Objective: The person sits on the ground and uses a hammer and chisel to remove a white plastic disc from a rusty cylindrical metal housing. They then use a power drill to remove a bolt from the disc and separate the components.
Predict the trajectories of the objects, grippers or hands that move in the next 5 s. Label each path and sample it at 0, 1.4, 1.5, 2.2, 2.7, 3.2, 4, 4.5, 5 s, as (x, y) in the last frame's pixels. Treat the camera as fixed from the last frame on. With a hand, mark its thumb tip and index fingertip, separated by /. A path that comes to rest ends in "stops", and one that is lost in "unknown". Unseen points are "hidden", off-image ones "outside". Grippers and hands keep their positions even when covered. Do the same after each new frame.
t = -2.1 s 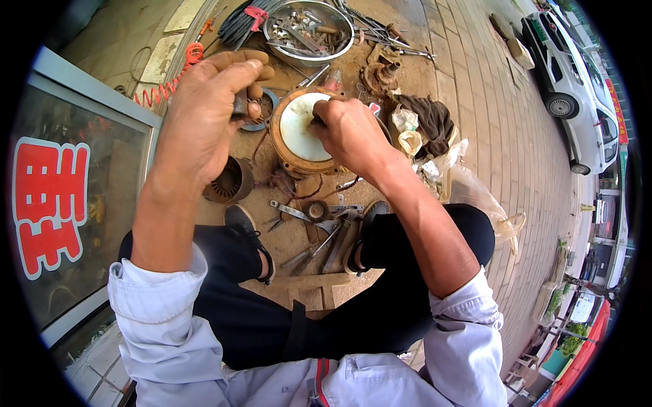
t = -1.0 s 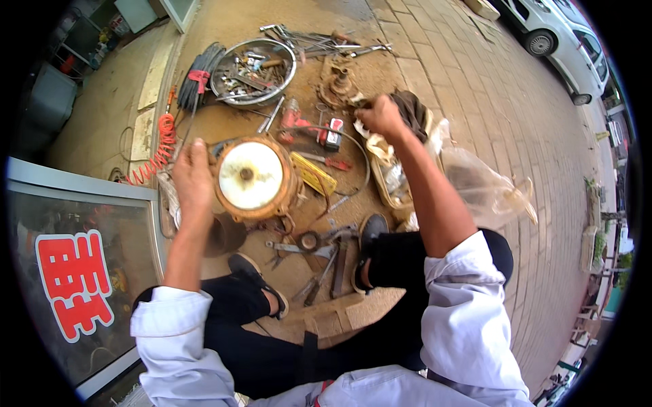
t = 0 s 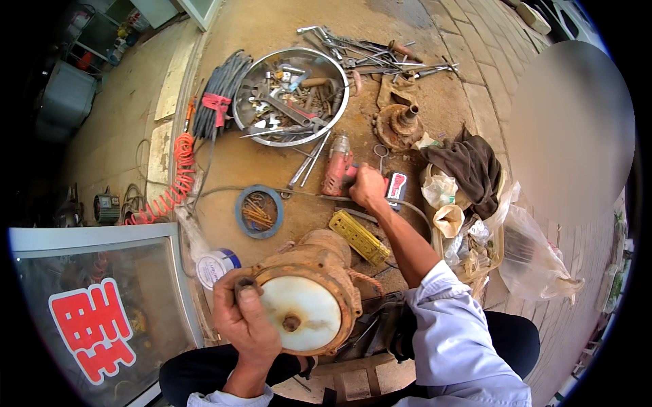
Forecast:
red cordless impact wrench: (354, 174) outside outside outside outside outside (316, 364) (310, 402) (311, 390)
dark metal socket: (246, 286) (227, 332) (228, 344) (266, 367) (292, 373) (290, 297) (294, 271) (297, 311) (299, 301)
left hand: (246, 287)/(244, 272) (174, 393)/(208, 395) outside outside outside (299, 321)/(287, 296) (314, 300)/(296, 267) (337, 306)/(266, 249) (340, 305)/(267, 252)
right hand: (357, 184)/(362, 173) outside outside outside outside/(372, 403) outside/(335, 387) (344, 351)/(336, 297) (328, 371)/(312, 333) (350, 365)/(325, 319)

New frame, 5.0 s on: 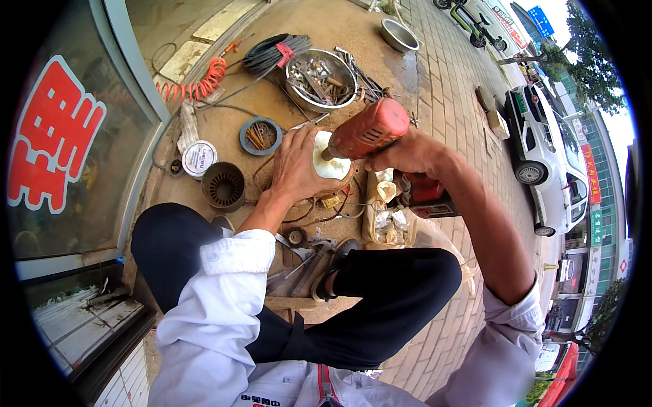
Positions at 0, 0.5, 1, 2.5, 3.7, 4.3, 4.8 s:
red cordless impact wrench: (379, 140) (378, 138) (379, 139) (379, 140) (376, 235) (333, 253) (333, 244)
left hand: (335, 181)/(313, 127) (334, 181)/(319, 129) (335, 179)/(320, 128) (338, 180)/(321, 127) (296, 140)/(291, 122) (291, 148)/(283, 129) (285, 136)/(277, 129)
right hand: (370, 170)/(360, 147) (381, 171)/(373, 161) (381, 170)/(378, 162) (383, 170)/(367, 150) (364, 234)/(369, 233) (317, 255)/(323, 256) (319, 246)/(328, 248)

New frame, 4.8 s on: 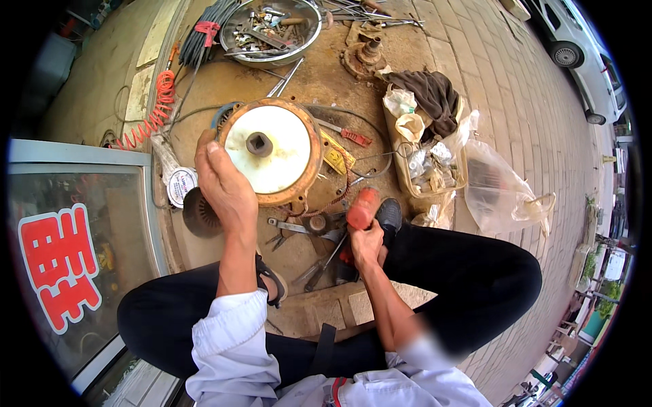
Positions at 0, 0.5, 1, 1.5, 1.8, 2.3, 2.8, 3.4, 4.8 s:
red cordless impact wrench: (359, 224) (364, 201) (372, 195) (362, 226) stops
yellow power strip: (337, 153) (337, 153) (337, 153) (328, 146) (341, 137) (377, 288) (359, 304) (487, 313) (356, 205)
twisted reddish power cord: (341, 193) (341, 193) (341, 193) (341, 193) (341, 193) (341, 193) (341, 193) (341, 193) (289, 200)
left hand: (211, 144)/(212, 132) (212, 139)/(221, 136) (203, 139)/(219, 138) (205, 144)/(223, 141) (207, 143)/(221, 142) (198, 169)/(206, 165) (359, 287)/(341, 233) (331, 203)/(314, 182) (230, 228)/(243, 209)
right hand: (350, 222)/(363, 218) (350, 207)/(374, 206) (352, 204)/(366, 200) (341, 175)/(355, 165) (345, 153)/(362, 142) (422, 219)/(417, 196) (414, 226)/(431, 162) (447, 243)/(449, 201) (370, 188)/(385, 162)

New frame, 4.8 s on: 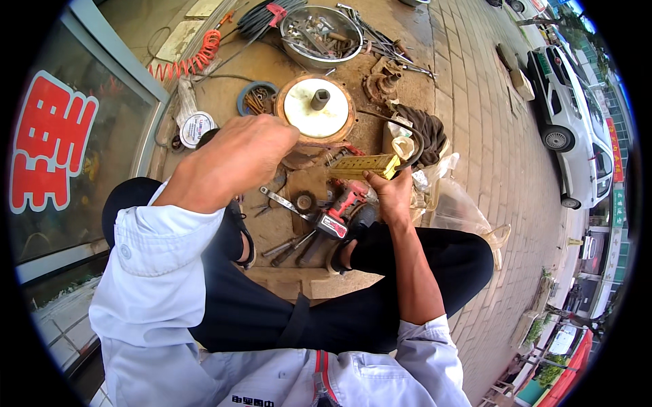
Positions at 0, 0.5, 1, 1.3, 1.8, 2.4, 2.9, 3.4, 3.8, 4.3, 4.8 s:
dark metal socket: (320, 99) (320, 99) (320, 99) (320, 99) (320, 99) (320, 99) (320, 99) (306, 92) hidden hidden hidden
yellow power strip: (365, 167) (355, 180) (359, 195) (374, 190) (377, 193) (376, 193) (378, 187) (377, 187) (374, 188) (375, 188) (381, 191)
twisted reddish power cord: (321, 147) (318, 154) (328, 167) (338, 156) (339, 149) (332, 143) (347, 155) stops
left hand: (271, 148)/(285, 140) (281, 155)/(281, 147) (293, 194)/(281, 183) (315, 199)/(312, 205) (315, 157)/(312, 156) (320, 148)/(319, 152) (332, 110)/(309, 98) (313, 102)/(298, 90) (315, 83)/(298, 86) (304, 23)/(291, 48) (303, 211)/(298, 215)
right hand: (366, 172)/(383, 157) (356, 180)/(376, 167) (358, 183)/(374, 186) (359, 186)/(378, 190) (365, 189)/(383, 191) (366, 188)/(383, 187) (365, 184)/(383, 185) (364, 185)/(382, 184) (364, 185)/(382, 183) (365, 185)/(381, 183) (377, 182)/(393, 183)

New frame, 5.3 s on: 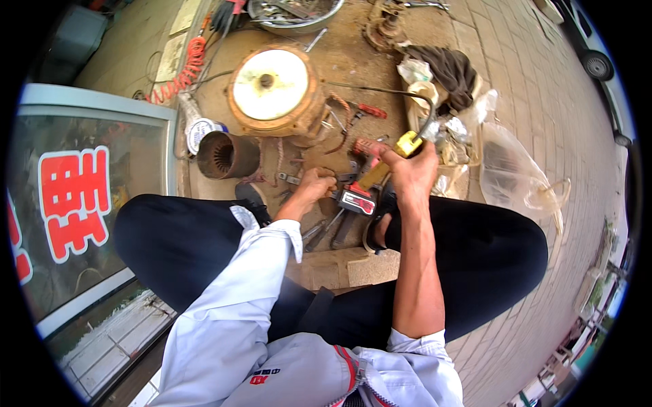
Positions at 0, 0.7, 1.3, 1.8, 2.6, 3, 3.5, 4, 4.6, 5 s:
yellow power strip: (392, 159) (385, 160) (366, 149) (389, 155) (371, 148) (359, 153) (349, 151) stops
twisted reddish power cord: (343, 117) (343, 117) (343, 123) (342, 128) (283, 111) (273, 90) (242, 143) (246, 150) stops
left hand: (334, 178)/(333, 175) (222, 102)/(225, 112) (224, 86)/(231, 92) (311, 150)/(322, 153) (251, 98)/(278, 104) (254, 80)/(274, 93) (260, 145)/(282, 141) (259, 149)/(279, 151) (263, 148)/(282, 153) (265, 148)/(286, 154)
right hand: (384, 147)/(407, 145) (383, 149)/(404, 143) (363, 143)/(386, 133) (381, 147)/(408, 145) (363, 152)/(392, 133) (349, 166)/(385, 145) (339, 167)/(372, 142) (334, 167)/(365, 143) (335, 166)/(365, 143) (336, 162)/(370, 141)

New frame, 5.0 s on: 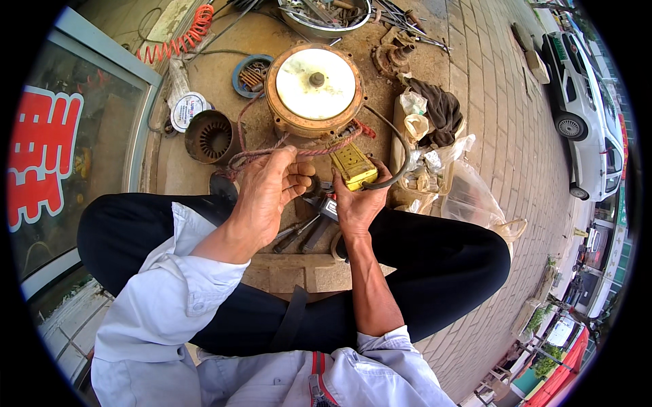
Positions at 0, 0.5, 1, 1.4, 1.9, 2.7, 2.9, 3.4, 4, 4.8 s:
right hand: (336, 173)/(372, 160) (337, 174)/(374, 160) (333, 175)/(370, 160) (332, 175)/(368, 158) (333, 173)/(368, 156) (328, 177)/(364, 158) (327, 175)/(364, 156) (327, 175)/(364, 156) (327, 174)/(364, 155) (357, 169)/(379, 172)

